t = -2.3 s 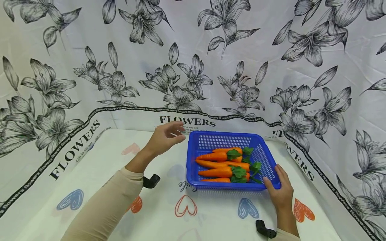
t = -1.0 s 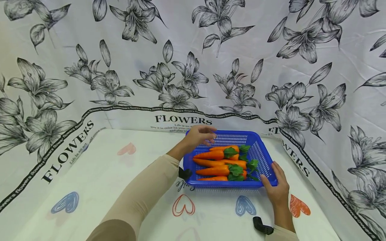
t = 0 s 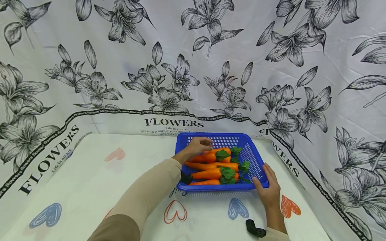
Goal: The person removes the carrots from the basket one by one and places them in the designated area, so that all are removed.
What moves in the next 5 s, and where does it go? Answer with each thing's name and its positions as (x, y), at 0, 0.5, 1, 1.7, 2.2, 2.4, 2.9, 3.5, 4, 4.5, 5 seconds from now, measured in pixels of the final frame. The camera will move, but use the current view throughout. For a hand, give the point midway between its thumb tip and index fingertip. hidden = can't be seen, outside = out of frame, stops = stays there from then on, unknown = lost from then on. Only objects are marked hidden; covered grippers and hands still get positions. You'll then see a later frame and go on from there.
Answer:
orange toy carrot with green leaves: (206, 158) (206, 158) (207, 158) (207, 158) (205, 157) (205, 155) (207, 152) (207, 146) (206, 142) (200, 135) (190, 131)
left hand: (210, 147) (209, 153) (206, 158) (205, 157) (205, 154) (205, 153) (207, 148) (205, 140) (203, 135) (195, 126) (184, 123)

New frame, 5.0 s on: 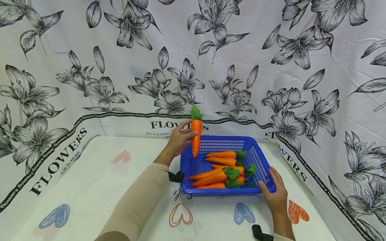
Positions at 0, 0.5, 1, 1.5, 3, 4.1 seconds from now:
orange toy carrot with green leaves: (196, 135) (185, 134) (180, 134) (174, 135) (169, 145) (169, 154)
left hand: (190, 126) (179, 125) (173, 125) (167, 126) (165, 138) (164, 150)

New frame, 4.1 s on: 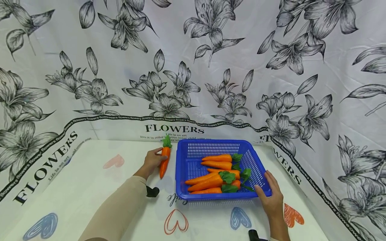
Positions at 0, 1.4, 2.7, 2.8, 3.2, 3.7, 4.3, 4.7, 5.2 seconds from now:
left hand: (159, 154) (156, 154) (168, 128) (169, 127) (177, 126) (190, 132) (208, 144) (214, 152) (219, 162)

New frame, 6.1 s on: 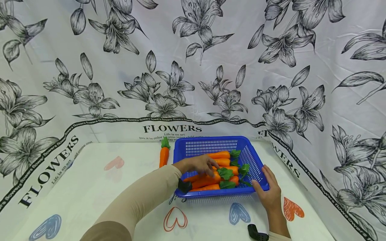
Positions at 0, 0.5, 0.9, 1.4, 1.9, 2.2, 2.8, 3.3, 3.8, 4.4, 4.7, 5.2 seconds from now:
orange toy carrot with green leaves: (209, 179) (208, 181) (209, 179) (207, 176) (209, 173) (209, 172) (209, 166) (204, 157) (192, 148) (178, 146) (173, 144) (161, 140)
left hand: (214, 175) (214, 180) (214, 179) (213, 171) (212, 164) (211, 164) (209, 156) (201, 146) (186, 137) (171, 133) (166, 131) (153, 126)

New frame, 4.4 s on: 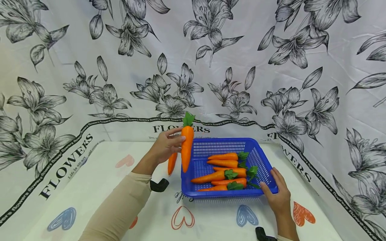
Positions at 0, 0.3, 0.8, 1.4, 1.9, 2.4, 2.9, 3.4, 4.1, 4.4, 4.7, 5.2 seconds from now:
orange toy carrot with green leaves: (187, 145) (182, 143) (170, 139) (162, 137) (157, 138) (155, 144) (158, 149) (157, 153) (157, 159) stops
left hand: (180, 132) (175, 130) (163, 126) (155, 125) (151, 127) (149, 134) (151, 139) (151, 145) (151, 153) stops

